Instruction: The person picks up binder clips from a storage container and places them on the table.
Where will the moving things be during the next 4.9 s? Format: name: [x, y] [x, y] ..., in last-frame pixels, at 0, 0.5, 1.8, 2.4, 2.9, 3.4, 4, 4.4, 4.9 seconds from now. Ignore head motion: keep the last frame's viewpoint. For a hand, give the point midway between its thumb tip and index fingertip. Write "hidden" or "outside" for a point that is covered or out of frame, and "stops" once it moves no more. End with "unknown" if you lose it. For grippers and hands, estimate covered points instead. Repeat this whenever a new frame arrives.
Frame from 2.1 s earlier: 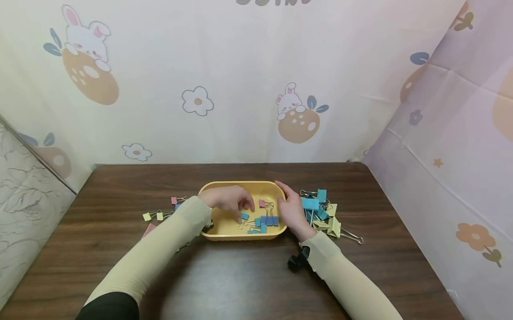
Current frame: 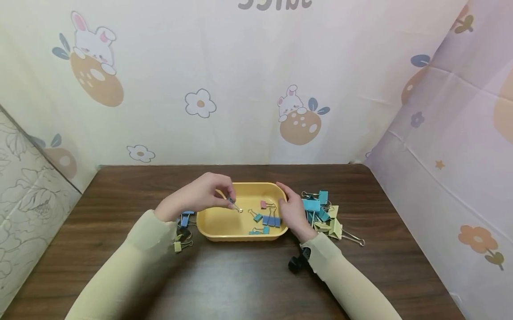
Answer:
teal binder clip: [232, 203] [191, 216] [175, 238] stops
left hand: [240, 207] [199, 220] [192, 222] [237, 211] [265, 214] [274, 216] [274, 232] [273, 232] [275, 224]

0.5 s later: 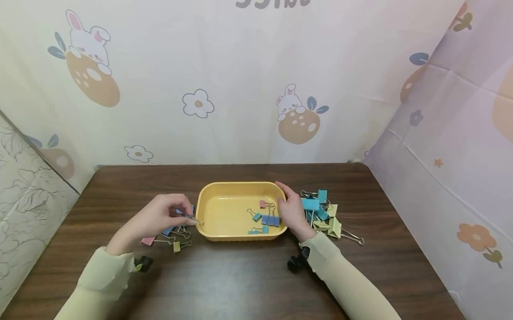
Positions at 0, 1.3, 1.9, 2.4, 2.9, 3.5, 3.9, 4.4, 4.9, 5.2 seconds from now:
teal binder clip: [190, 218] [174, 241] stops
left hand: [198, 222] [191, 224] [237, 212] [264, 215] [274, 217] [274, 233] [273, 232] [275, 225] [275, 229] [272, 230]

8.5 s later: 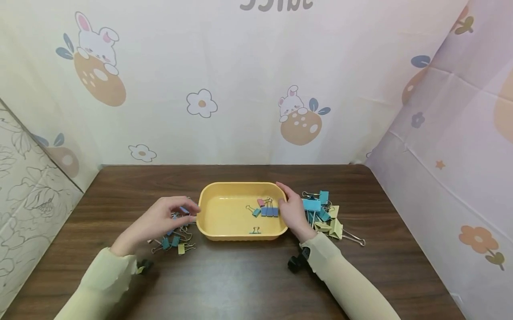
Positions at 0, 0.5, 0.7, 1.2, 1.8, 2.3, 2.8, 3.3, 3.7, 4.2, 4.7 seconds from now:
teal binder clip: [255, 232] [255, 232] [255, 232] [255, 232] [255, 231] [245, 216] [198, 209] [173, 220] [172, 227] [179, 229] [179, 229]
left hand: [204, 218] [248, 220] [256, 227] [262, 234] [263, 234] [250, 218] [203, 212] [177, 220] [177, 225] [178, 222] [209, 202]

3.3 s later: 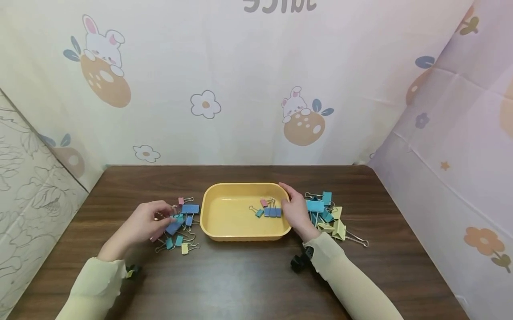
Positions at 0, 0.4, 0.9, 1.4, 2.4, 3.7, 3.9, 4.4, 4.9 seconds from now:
teal binder clip: [177, 220] [176, 227] [182, 230] stops
left hand: [181, 220] [180, 225] [182, 222] [212, 202] [269, 188] [270, 210] stops

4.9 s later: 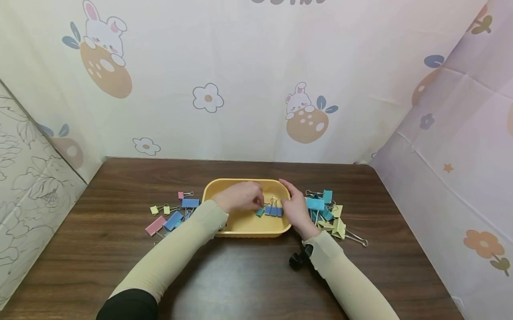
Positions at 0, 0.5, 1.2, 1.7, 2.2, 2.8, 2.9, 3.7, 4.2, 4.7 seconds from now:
small pink binder clip: [260, 203] [257, 203] [256, 195] [247, 189] [205, 191] [171, 210] [168, 212] [173, 213] stops
left hand: [269, 208] [266, 210] [266, 199] [255, 192] [213, 196] [179, 213] [177, 215] [179, 212] [204, 204] [241, 183]

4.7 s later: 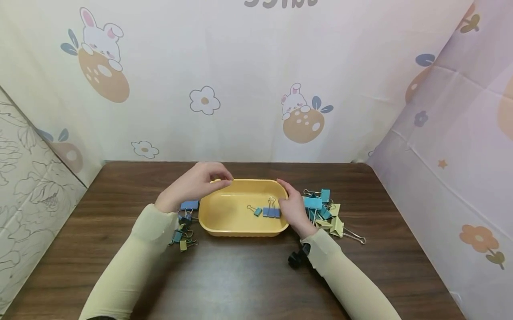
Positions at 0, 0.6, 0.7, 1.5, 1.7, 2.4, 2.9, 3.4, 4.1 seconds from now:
teal binder clip: [257, 212] [257, 212] [257, 212] [257, 212] [257, 212] [260, 209] [257, 195] [231, 191] [186, 203]
left hand: [238, 184] [261, 182] [262, 185] [267, 210] [267, 214] [267, 211] [265, 198] [239, 194] [195, 207]

